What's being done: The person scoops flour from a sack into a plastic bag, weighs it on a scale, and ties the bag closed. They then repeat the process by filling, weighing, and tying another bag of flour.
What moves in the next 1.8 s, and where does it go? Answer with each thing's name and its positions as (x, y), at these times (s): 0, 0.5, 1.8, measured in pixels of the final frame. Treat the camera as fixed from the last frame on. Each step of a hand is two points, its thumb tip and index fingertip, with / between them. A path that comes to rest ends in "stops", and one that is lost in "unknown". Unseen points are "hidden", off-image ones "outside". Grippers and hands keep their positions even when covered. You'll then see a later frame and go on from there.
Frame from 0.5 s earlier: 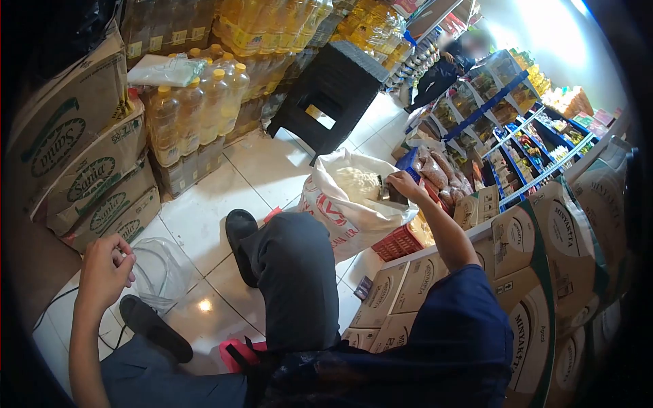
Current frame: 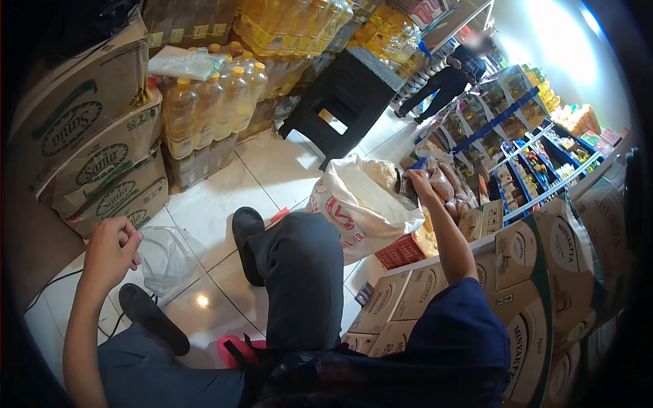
metal flour scoop: (402, 185) (335, 128) (182, 198)
clear plastic bag: (166, 259) (144, 247) (149, 246)
left hand: (136, 236)/(133, 242) (118, 217)/(116, 217) (117, 208)/(113, 208)
right hand: (405, 174)/(404, 181) (354, 109)/(352, 119) (184, 170)/(189, 172)

